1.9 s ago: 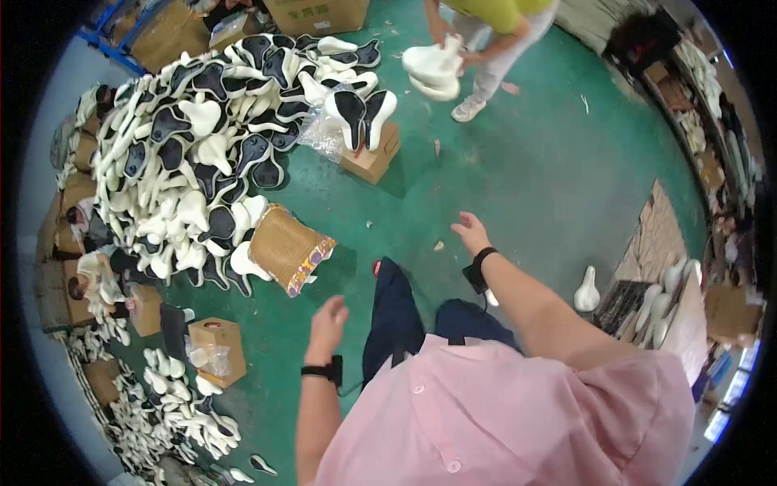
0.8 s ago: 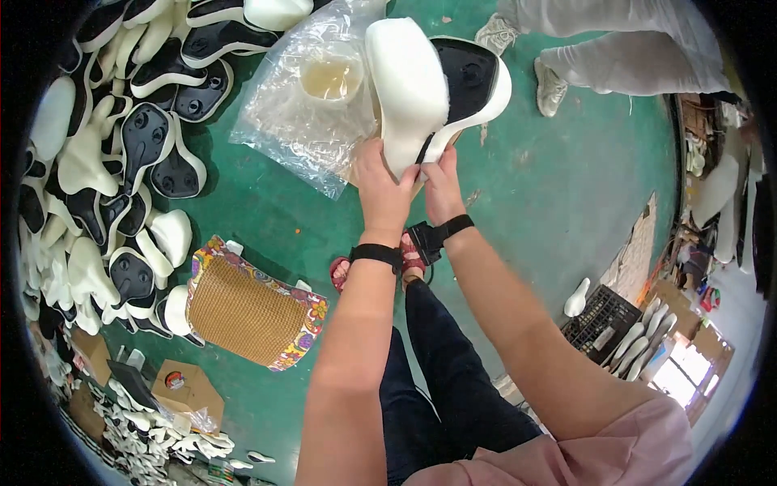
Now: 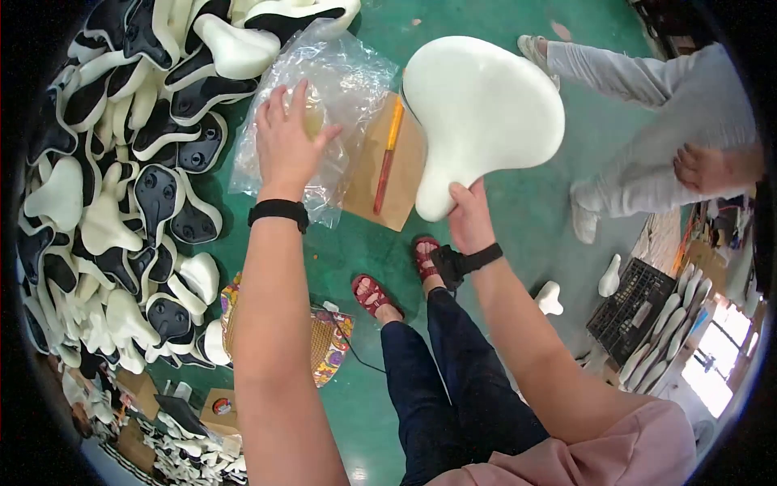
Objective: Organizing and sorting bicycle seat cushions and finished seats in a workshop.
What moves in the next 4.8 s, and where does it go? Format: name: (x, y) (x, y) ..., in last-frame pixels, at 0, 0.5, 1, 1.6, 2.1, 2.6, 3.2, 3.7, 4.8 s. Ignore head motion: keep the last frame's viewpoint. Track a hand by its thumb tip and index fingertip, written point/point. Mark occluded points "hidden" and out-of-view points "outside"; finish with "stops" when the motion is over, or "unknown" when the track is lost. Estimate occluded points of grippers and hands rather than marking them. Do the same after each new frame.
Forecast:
white foam bicycle seat: (480, 112) (545, 192) (565, 267) (572, 420) (585, 464) (589, 455) (648, 406) (663, 384) (655, 388)
white foam bicycle seat: (469, 130) (493, 151) (539, 236) (585, 423) (585, 476) (572, 476) (623, 449) (661, 402) (645, 405)
left hand: (332, 126)/(303, 82) (332, 123)/(312, 89) (264, 115)/(208, 83) (448, 433)/(460, 402) (556, 484)/(574, 464) (584, 464)/(576, 464) (641, 423)/(648, 410) (654, 402)/(661, 393) (649, 407)/(651, 399)
right hand: (450, 185)/(465, 153) (520, 254)/(514, 225) (551, 319)/(540, 292) (541, 448)/(534, 424) outside/(558, 471) (560, 479)/(561, 472) (608, 453)/(611, 452) (647, 405)/(653, 404) (655, 397)/(656, 398)

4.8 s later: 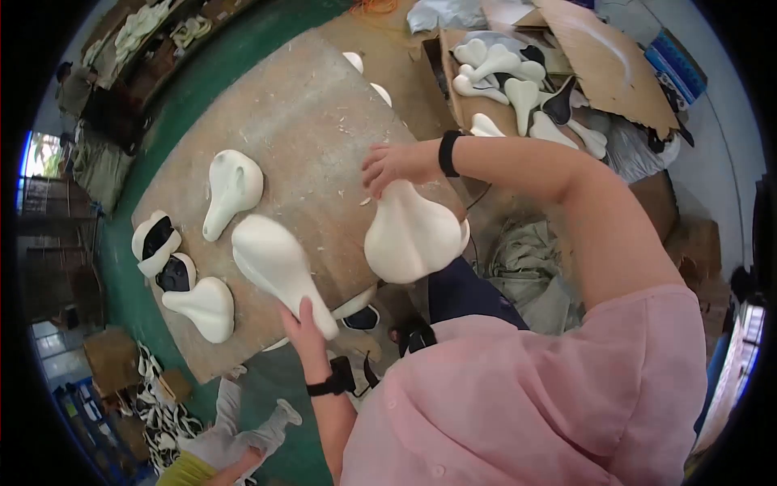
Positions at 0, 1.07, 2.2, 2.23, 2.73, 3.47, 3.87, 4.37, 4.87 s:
white foam bicycle seat: (277, 264) (317, 227) (338, 233) (337, 232) (321, 221) stops
white foam seat with gray dimples: (232, 190) (232, 190) (232, 190) (232, 190) (230, 195) (317, 115) (358, 107) (342, 112) (326, 116)
white foam bicycle seat: (204, 306) (204, 306) (204, 306) (204, 306) (204, 306) (204, 306) (199, 299) (214, 247) (298, 176)
left hand: (304, 299)/(287, 286) (327, 324)/(310, 331) (374, 266)/(332, 268) (369, 267)/(330, 267) (230, 239)/(207, 211) (359, 138)/(326, 117) (210, 261)/(196, 277) (204, 237)/(187, 237) (289, 156)/(266, 153)
right hand: (393, 188)/(379, 197) (436, 192)/(442, 189) (400, 211)/(393, 180) (402, 210)/(395, 180) (421, 214)/(413, 193) (418, 193)/(410, 180) (381, 142)/(385, 116) (370, 150)/(381, 127) (357, 154)/(371, 134)

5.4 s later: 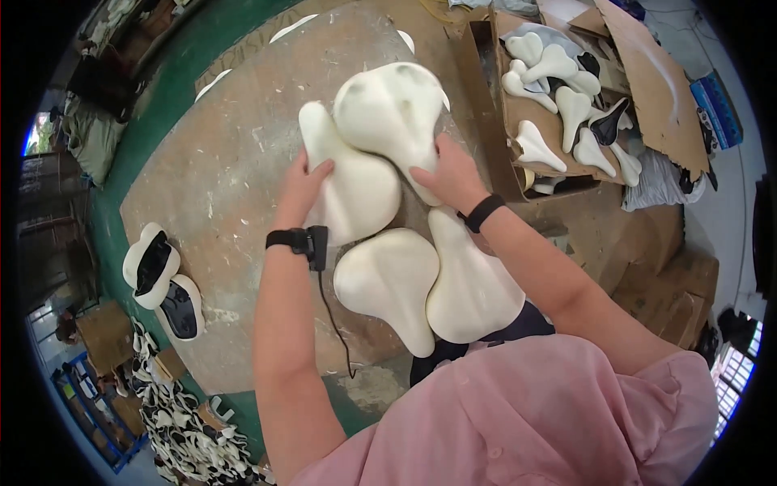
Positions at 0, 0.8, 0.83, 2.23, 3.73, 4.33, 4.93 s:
white foam seat with gray dimples: (393, 115) (416, 104) (423, 101) (389, 113) stops
white foam bicycle seat: (141, 252) (141, 252) (141, 252) (287, 412) (347, 362) (357, 348) (341, 353)
white foam bicycle seat: (159, 282) (159, 282) (159, 282) (356, 379) (508, 325) (483, 254) (249, 142)
left hand: (333, 162)/(322, 147) (270, 189)/(262, 187) (240, 199)/(234, 197) (354, 426)/(290, 421) (336, 310)/(292, 296) (339, 293)/(315, 278) (349, 344)/(329, 320)
right hand: (414, 172)/(435, 151) (439, 158)/(450, 136) (443, 157)/(454, 136) (377, 325)/(344, 277) (521, 355)/(553, 309) (481, 268)/(502, 207) (256, 192)/(222, 204)

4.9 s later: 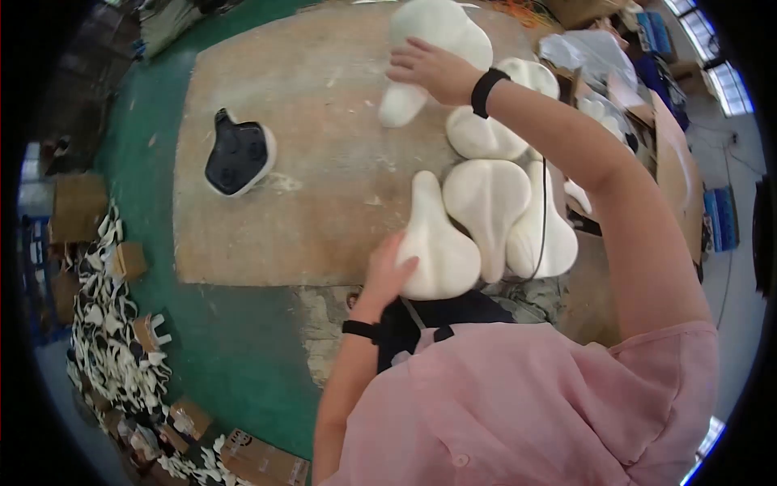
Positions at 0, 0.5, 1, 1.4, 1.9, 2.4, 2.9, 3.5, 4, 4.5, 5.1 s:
white foam bicycle seat: (435, 247) (425, 263) (425, 263) (425, 263) (425, 263) (425, 263) (425, 263) (425, 263) (425, 263) (425, 263) hidden
white foam bicycle seat: (435, 49) (442, 98) (429, 95) (429, 95) (429, 95) (429, 95) (429, 95) (429, 95) (429, 95) (429, 95) hidden
white seat with black base: (239, 154) (254, 159) (330, 179) (367, 177) (380, 177) (395, 179) (360, 205) (374, 183) (389, 184) (408, 177) hidden
white seat with black base: hidden hidden hidden (375, 276) (375, 276) (382, 282) (289, 336) (331, 244) (332, 247) (362, 235) hidden
left hand: (415, 261)/(401, 232) (231, 177)/(223, 188) (281, 206)/(281, 178) (301, 289)/(297, 266) (380, 296)/(374, 291) (388, 286)/(378, 273) (286, 359)/(254, 331) (320, 234)/(297, 208) (334, 222)/(306, 174) (360, 205)/(334, 168) (195, 243)/(190, 218)
right hand: (424, 82)/(391, 71) (455, 147)/(432, 144) (385, 118)/(373, 111) (389, 222)/(350, 203) (408, 243)/(383, 215) (404, 256)/(384, 214) (371, 275)/(345, 241) (358, 226)/(362, 198) (388, 237)/(421, 201) (413, 228)/(422, 195) (428, 196)/(444, 178)

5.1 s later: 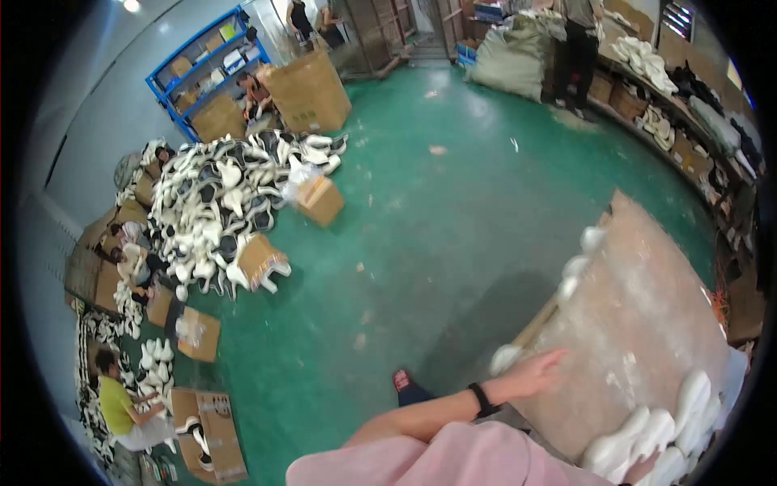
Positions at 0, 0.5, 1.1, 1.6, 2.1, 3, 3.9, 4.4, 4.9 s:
large cardboard box: (308, 92) (308, 92) (308, 92) (318, 89) (322, 87) (388, 38) outside outside (728, 203)
left hand: (558, 378)/(568, 350) (383, 254)/(384, 251) (349, 210)/(348, 212) (353, 133)/(353, 140) (402, 78)/(404, 86) (462, 87)/(465, 96) unknown
right hand: (644, 455)/(657, 450) (447, 216)/(443, 209) (370, 95)/(366, 95) (326, 62)/(318, 59) (352, 69)/(353, 69) outside outside outside (614, 378)/(629, 378)

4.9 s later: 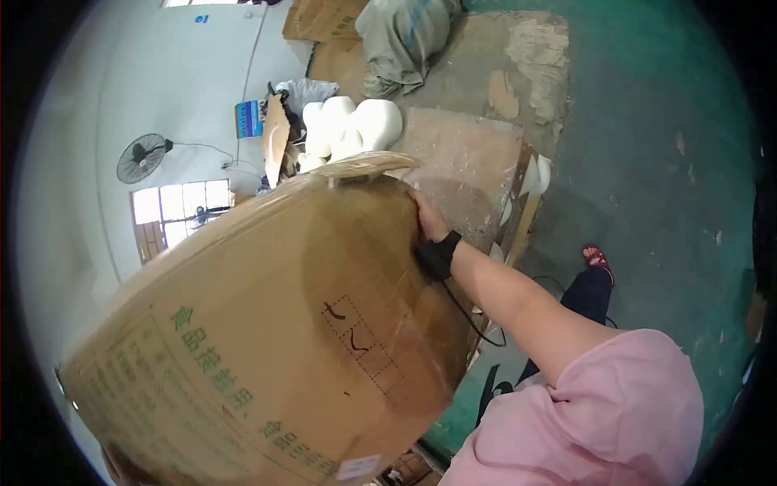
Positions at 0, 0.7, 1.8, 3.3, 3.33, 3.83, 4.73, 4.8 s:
large cardboard box: (273, 328) (297, 357) outside hidden hidden hidden hidden hidden
right hand: (408, 188)/(393, 193) (343, 253)/(341, 251) outside unknown

